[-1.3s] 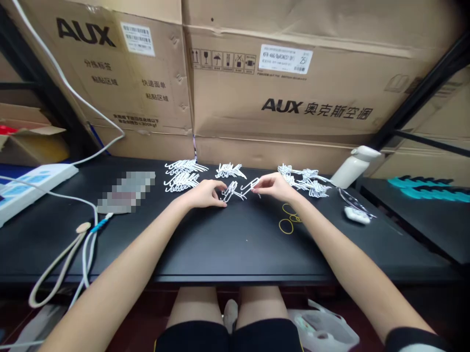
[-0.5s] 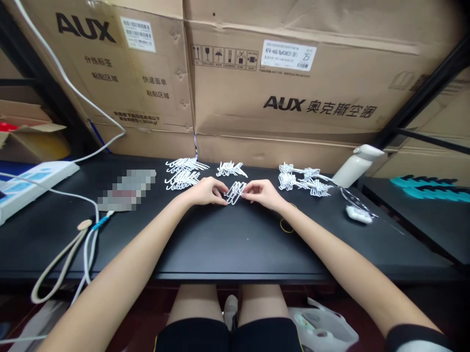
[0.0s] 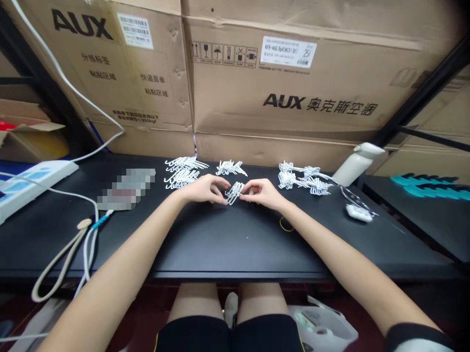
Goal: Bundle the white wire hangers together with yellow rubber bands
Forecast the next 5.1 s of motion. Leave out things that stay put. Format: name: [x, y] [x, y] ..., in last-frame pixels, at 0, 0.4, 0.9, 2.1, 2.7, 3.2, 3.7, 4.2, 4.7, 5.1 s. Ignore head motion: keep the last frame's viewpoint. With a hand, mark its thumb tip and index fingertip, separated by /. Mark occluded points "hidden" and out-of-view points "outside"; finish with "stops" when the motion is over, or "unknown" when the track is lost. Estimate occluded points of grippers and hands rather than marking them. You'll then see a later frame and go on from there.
white wire hanger: hidden [198, 180] [211, 171] [245, 194] hidden hidden hidden hidden hidden hidden
white wire hanger: hidden hidden hidden hidden hidden hidden [202, 177] [214, 153] [255, 180] [254, 195]
left hand: [229, 200]/[231, 188] [196, 178]/[191, 179] [214, 170]/[209, 177] [235, 208]/[234, 195] [234, 210]/[237, 196] [232, 210]/[234, 197] [203, 176]/[198, 176] [217, 162]/[216, 162] [251, 192]/[249, 182] [236, 210]/[235, 190]
right hand: [241, 198]/[242, 194] [246, 185]/[247, 188] [263, 171]/[261, 174] [249, 200]/[250, 200] [243, 201]/[244, 200] [242, 199]/[242, 199] [251, 194]/[246, 185] [264, 171]/[262, 172] [262, 172]/[253, 169] [255, 195]/[251, 189]

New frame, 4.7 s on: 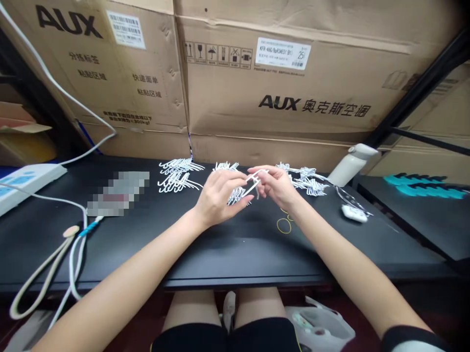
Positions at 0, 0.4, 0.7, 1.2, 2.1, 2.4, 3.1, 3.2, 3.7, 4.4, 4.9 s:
white wire hanger: [251, 182] [250, 197] [245, 198] hidden hidden hidden hidden hidden hidden hidden hidden
white wire hanger: hidden hidden hidden hidden [193, 183] [199, 183] [247, 179] [250, 178] [255, 198] hidden hidden
left hand: [247, 195]/[245, 185] [232, 212]/[231, 192] [227, 213]/[231, 197] [225, 212]/[228, 200] [190, 177]/[185, 178] [198, 180]/[194, 183] [245, 191]/[241, 189] [244, 187]/[240, 182] [228, 217]/[230, 199] [229, 215]/[230, 203] [229, 213]/[231, 200]
right hand: [258, 174]/[249, 171] [251, 197]/[248, 191] [245, 200]/[243, 194] [240, 204]/[238, 190] [260, 171]/[253, 175] [256, 174]/[252, 178] [243, 189]/[244, 175] [249, 181]/[248, 171] [261, 201]/[253, 193] [249, 208]/[244, 194] [246, 209]/[242, 196]

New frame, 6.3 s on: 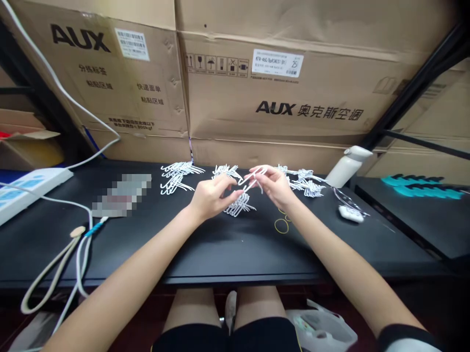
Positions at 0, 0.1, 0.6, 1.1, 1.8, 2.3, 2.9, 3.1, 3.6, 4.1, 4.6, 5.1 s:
white wire hanger: [253, 178] [263, 174] [252, 201] [245, 202] [246, 204] hidden hidden hidden hidden hidden hidden hidden
left hand: [239, 191]/[235, 188] [233, 184]/[229, 184] [219, 198]/[225, 198] [228, 220]/[230, 201] [235, 221]/[233, 207] [234, 222]/[234, 203] [230, 218]/[239, 200] [228, 214]/[236, 198] [227, 213]/[233, 202] [230, 208]/[232, 200] [232, 208]/[232, 200] [234, 209]/[234, 201]
right hand: [256, 177]/[252, 171] [264, 174]/[261, 171] [254, 208]/[251, 200] [245, 212]/[248, 196] [248, 214]/[240, 194] [242, 215]/[237, 196] [236, 215]/[233, 196] [242, 217]/[235, 199] [238, 216]/[236, 205] [237, 214]/[232, 197] [234, 202]/[231, 192] [234, 201]/[234, 194]

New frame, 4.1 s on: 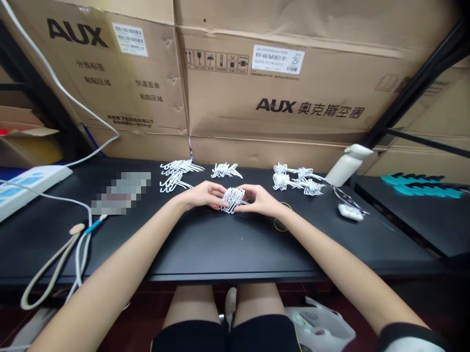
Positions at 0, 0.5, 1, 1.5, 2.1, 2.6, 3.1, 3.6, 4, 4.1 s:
left hand: [229, 206]/[232, 198] [231, 206]/[231, 199] [233, 207]/[233, 199] [235, 208]/[233, 200] [236, 210]/[238, 200] [225, 216]/[231, 200] [226, 214]/[230, 203] [211, 189]/[212, 181] [185, 178]/[181, 181] [191, 178]/[186, 181]
right hand: [236, 212]/[231, 196] [233, 201]/[231, 190] [233, 200]/[233, 192] [232, 204]/[232, 192] [234, 202]/[238, 182] [251, 214]/[241, 202] [243, 215]/[239, 204] [246, 213]/[235, 188] [249, 188]/[245, 175] [252, 182]/[248, 173]

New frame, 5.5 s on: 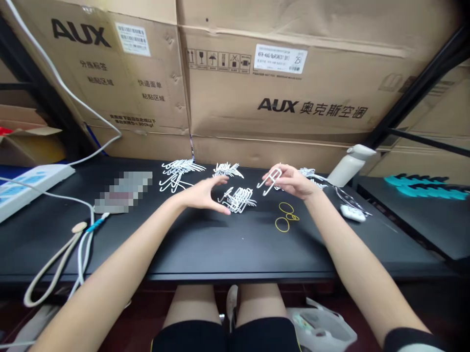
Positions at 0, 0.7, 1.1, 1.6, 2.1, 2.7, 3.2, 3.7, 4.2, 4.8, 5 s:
white wire hanger: [270, 178] [254, 196] [253, 197] [255, 197] [253, 207] [253, 207] [253, 207] [253, 207] [253, 207] [253, 207] [243, 206]
left hand: [230, 211]/[232, 177] [236, 216]/[241, 194] [240, 203]/[241, 198] [243, 210]/[243, 195] [246, 203]/[243, 194] [245, 201]/[242, 193] [245, 214]/[242, 203] [245, 214]/[241, 202] [248, 211]/[244, 199] [244, 205]/[241, 197] [243, 208]/[241, 200]
right hand: [274, 182]/[269, 176] [260, 202]/[254, 193] [259, 202]/[252, 193] [253, 204]/[248, 193] [247, 196]/[243, 186] [247, 204]/[246, 191] [247, 199]/[246, 189] [243, 189]/[245, 190] [245, 188]/[252, 199] [247, 206]/[244, 191] [244, 204]/[243, 194]

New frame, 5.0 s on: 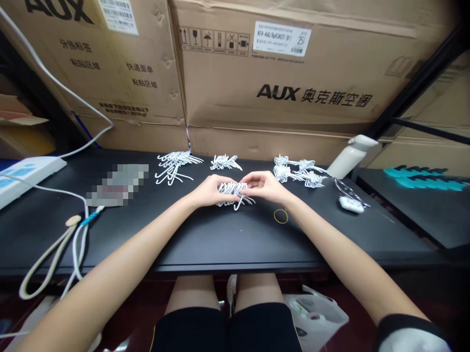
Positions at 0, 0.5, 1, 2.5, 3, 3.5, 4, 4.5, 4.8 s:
white wire hanger: hidden hidden hidden [184, 148] [243, 177] [259, 164] [262, 189] [257, 195] [251, 195]
white wire hanger: hidden hidden hidden [179, 151] [232, 178] [230, 156] [196, 156] [205, 165] [206, 165]
left hand: [241, 200]/[239, 192] [241, 201]/[238, 193] [230, 207]/[237, 186] [192, 151]/[191, 151] [240, 186]/[244, 183] [215, 165]/[226, 153] [196, 147]/[200, 143] [205, 156]/[209, 154] [205, 157]/[209, 154]
right hand: [242, 196]/[241, 186] [247, 197]/[244, 188] [244, 203]/[239, 187] [249, 173]/[248, 177] [241, 182]/[238, 177] [268, 160]/[263, 160] [266, 187]/[268, 184] [258, 193]/[261, 191] [254, 195]/[256, 192]

